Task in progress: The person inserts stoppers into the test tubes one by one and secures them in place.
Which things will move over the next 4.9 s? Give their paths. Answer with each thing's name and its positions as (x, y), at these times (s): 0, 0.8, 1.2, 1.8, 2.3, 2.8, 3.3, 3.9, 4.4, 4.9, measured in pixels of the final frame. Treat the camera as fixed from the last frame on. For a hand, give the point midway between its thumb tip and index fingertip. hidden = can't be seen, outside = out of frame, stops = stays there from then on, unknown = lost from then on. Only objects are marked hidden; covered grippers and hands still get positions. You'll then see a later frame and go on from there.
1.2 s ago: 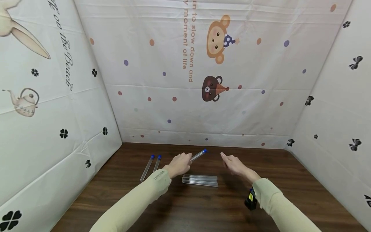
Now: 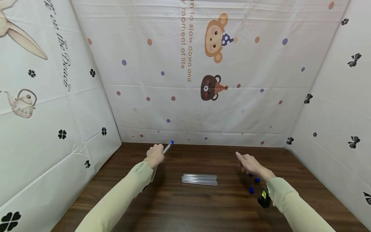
clear test tube with blue stopper: (165, 151) (155, 153) (154, 157) hidden hidden hidden (151, 169) (151, 170) hidden hidden
left hand: (161, 157) (156, 160) (154, 165) (154, 167) (154, 167) (153, 166) (152, 163) (154, 164) (152, 164) (152, 167)

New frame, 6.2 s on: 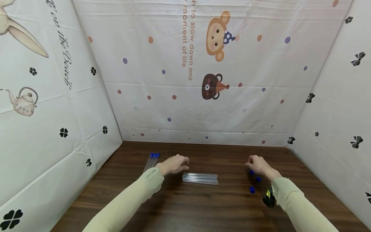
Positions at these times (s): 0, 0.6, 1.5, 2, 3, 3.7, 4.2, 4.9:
clear test tube: (201, 175) (201, 175) (201, 175) (201, 174) (200, 171) (197, 164) (196, 160) (198, 159)
blue stopper: (252, 172) (252, 172) hidden hidden hidden (246, 167) (235, 158) (227, 157)
left hand: (189, 169) (194, 175) (195, 177) (196, 177) (196, 173) (194, 167) (194, 164) (195, 163)
right hand: (250, 167) (253, 168) (254, 171) (256, 172) (255, 172) (247, 167) (238, 158) (230, 159)

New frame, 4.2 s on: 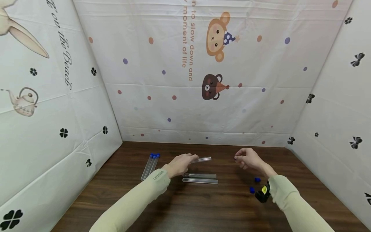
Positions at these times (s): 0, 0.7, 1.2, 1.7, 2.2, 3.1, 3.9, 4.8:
blue stopper: (235, 159) (227, 158) (223, 158) (221, 159) (219, 159) (218, 160) stops
right hand: (238, 159) (230, 159) (227, 161) (224, 161) (222, 162) stops

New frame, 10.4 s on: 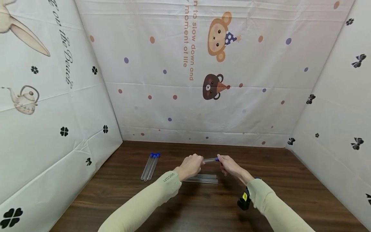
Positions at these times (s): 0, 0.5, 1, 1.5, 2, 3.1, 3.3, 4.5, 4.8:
clear test tube: (203, 161) (204, 160) (197, 157) (187, 153) (176, 157) (162, 162) (161, 164) (157, 169) (157, 169)
blue stopper: (217, 159) (218, 156) (209, 153) (195, 144) (183, 143) (168, 149) (166, 150) (162, 155) (162, 156)
left hand: (203, 166) (204, 164) (197, 161) (186, 158) (177, 158) (164, 161) (162, 166) (159, 171) (159, 171)
right hand: (221, 161) (221, 159) (230, 157) (237, 158) (243, 160) (246, 159) stops

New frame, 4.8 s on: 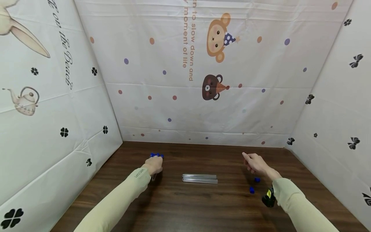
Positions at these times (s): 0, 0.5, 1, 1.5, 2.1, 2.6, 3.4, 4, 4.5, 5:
clear test tube: (199, 176) (199, 176) (199, 176) (199, 176) (199, 176) (200, 176) (199, 174) (199, 163) (197, 158) (196, 157)
blue stopper: (257, 180) (257, 180) (257, 180) (257, 180) (257, 180) (257, 179) (256, 179) (248, 171) (234, 160) (226, 159)
left hand: (159, 171) (159, 170) (165, 164) (192, 173) (197, 178) (197, 178) (197, 177) (195, 166) (195, 159) (195, 160)
right hand: (246, 160) (247, 161) (248, 164) (252, 175) (255, 181) (256, 180) (257, 180) (249, 173) (235, 160) (229, 160)

